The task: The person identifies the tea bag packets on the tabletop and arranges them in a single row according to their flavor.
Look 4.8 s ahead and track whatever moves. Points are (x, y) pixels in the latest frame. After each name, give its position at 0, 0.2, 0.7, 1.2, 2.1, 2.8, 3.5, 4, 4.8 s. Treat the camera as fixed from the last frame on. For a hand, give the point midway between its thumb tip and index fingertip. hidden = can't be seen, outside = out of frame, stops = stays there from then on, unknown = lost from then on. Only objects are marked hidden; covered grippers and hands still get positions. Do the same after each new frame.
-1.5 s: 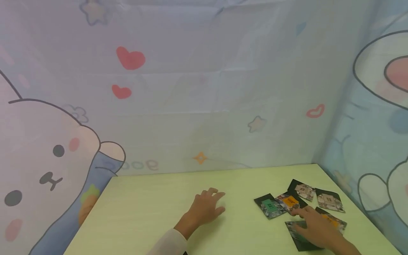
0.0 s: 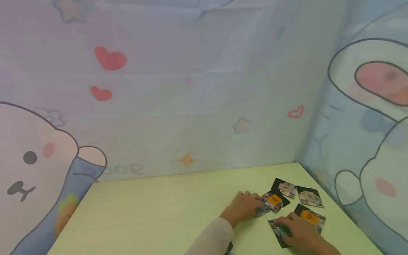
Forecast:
green-label tea bag packet: (257, 208) (257, 207) (256, 207) (253, 208) (237, 207) (215, 205) (189, 202) (171, 203) (155, 205)
left hand: (255, 205) (256, 205) (255, 204) (251, 205) (238, 204) (217, 201) (193, 198) (176, 198) (160, 201)

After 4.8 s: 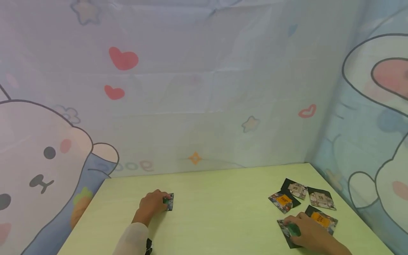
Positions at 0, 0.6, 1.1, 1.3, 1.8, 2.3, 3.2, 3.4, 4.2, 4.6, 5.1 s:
green-label tea bag packet: (164, 202) (147, 205) stops
green-label tea bag packet: (294, 232) (294, 232) (286, 228) (281, 226) (265, 220) (248, 215) (221, 206) (217, 206) (187, 208) (177, 209) (173, 209)
left hand: (169, 197) (153, 201) stops
right hand: (279, 225) (279, 225) (271, 221) (267, 219) (254, 214) (239, 209) (215, 200) (211, 199) (182, 200) (173, 201) (168, 202)

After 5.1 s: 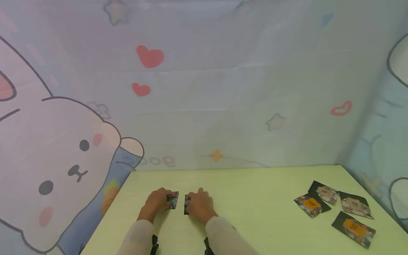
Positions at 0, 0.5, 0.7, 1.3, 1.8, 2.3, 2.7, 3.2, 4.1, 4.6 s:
orange-label tea bag packet: (312, 204) (312, 204) (312, 204) (312, 204) (312, 204) (312, 204) (312, 205) (311, 206) (309, 207) (301, 207)
right hand: (189, 197) (186, 195) (189, 192) (225, 189) (259, 190) (291, 196) (296, 200) (298, 203) (295, 203) (287, 203)

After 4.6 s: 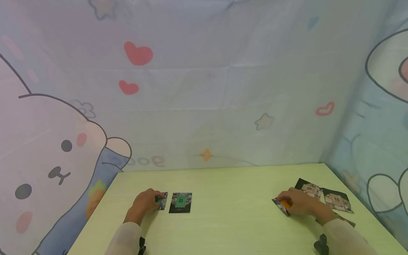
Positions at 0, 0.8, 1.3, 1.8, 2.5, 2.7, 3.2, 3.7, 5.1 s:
orange-label tea bag packet: (288, 204) (270, 204) (261, 203) (244, 204) (224, 202) (219, 202) (208, 202) stops
right hand: (275, 201) (259, 201) (250, 200) (236, 200) (217, 198) (212, 198) (202, 197) (198, 197) (235, 194)

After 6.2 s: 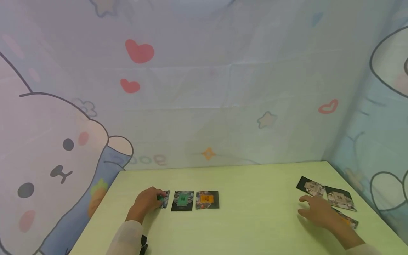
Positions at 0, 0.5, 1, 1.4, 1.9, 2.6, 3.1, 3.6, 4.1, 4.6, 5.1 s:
orange-label tea bag packet: (343, 221) (340, 221) (336, 220) (337, 221) (336, 220) (321, 215) (304, 209) (291, 205) (277, 203) (264, 202) (254, 202)
right hand: (291, 200) (311, 203) (321, 211) (321, 211) (320, 211) (305, 206) (290, 203) (278, 200) (266, 199) (254, 199) (245, 199)

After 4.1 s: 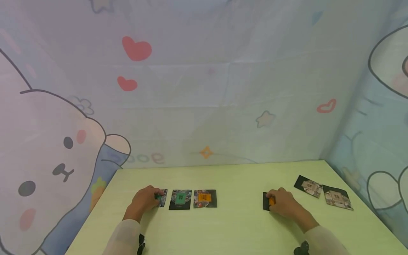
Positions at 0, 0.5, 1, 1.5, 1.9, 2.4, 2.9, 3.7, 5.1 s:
orange-label tea bag packet: (275, 202) (261, 201) (252, 201) (240, 200) (232, 200) (229, 198) stops
right hand: (263, 198) (252, 198) (243, 197) (233, 198) (225, 197) (221, 196) (221, 194) (267, 181) (297, 178)

